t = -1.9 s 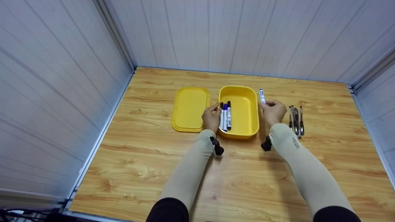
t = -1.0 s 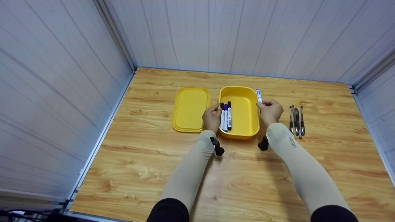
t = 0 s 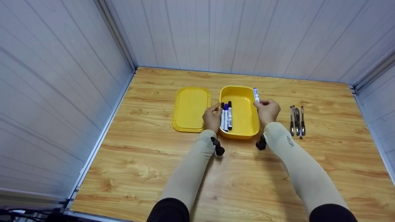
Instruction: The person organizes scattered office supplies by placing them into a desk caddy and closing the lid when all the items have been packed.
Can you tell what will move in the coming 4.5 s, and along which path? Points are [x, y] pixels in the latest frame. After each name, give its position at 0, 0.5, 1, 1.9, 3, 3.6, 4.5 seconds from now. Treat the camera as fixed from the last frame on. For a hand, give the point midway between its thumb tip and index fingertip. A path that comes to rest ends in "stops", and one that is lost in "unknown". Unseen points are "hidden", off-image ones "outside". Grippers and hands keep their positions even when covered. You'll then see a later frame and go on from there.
white marker with blue cap: [258, 102] [254, 103] [252, 102] [249, 102] [244, 103] [242, 103] [239, 106]
right hand: [254, 101] [251, 101] [248, 100] [246, 101] [240, 101] [239, 101] [236, 103]

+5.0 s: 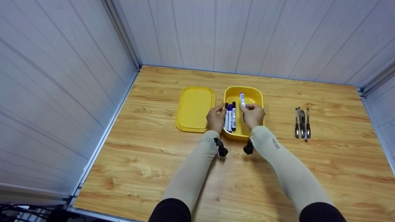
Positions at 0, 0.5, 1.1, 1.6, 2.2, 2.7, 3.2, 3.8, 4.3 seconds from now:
white marker with blue cap: [243, 108] [242, 109] [241, 110] [240, 111] [239, 112] [239, 113] stops
right hand: [240, 105] [239, 107] [239, 109] [237, 110] stops

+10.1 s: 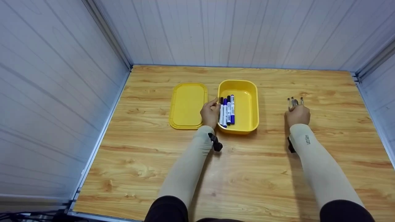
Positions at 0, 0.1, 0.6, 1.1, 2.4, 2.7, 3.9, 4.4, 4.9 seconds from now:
clear pen with black cap: [289, 113] [289, 113] [290, 112] [289, 109] [289, 106] [289, 105] [285, 104] [284, 103] [282, 102]
right hand: [286, 111] [286, 111] [285, 110] [283, 106] [285, 101] [284, 101] [280, 99] stops

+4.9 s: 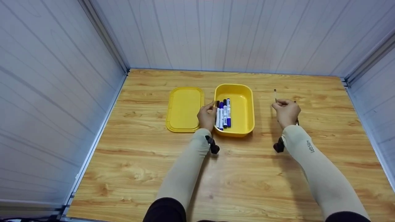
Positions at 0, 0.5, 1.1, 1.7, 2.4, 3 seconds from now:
clear pen with black cap: [276, 105] [275, 106] [273, 104] [269, 104] [266, 104] [262, 107]
right hand: [272, 101] [270, 101] [269, 99] [266, 99] [262, 99] [258, 102]

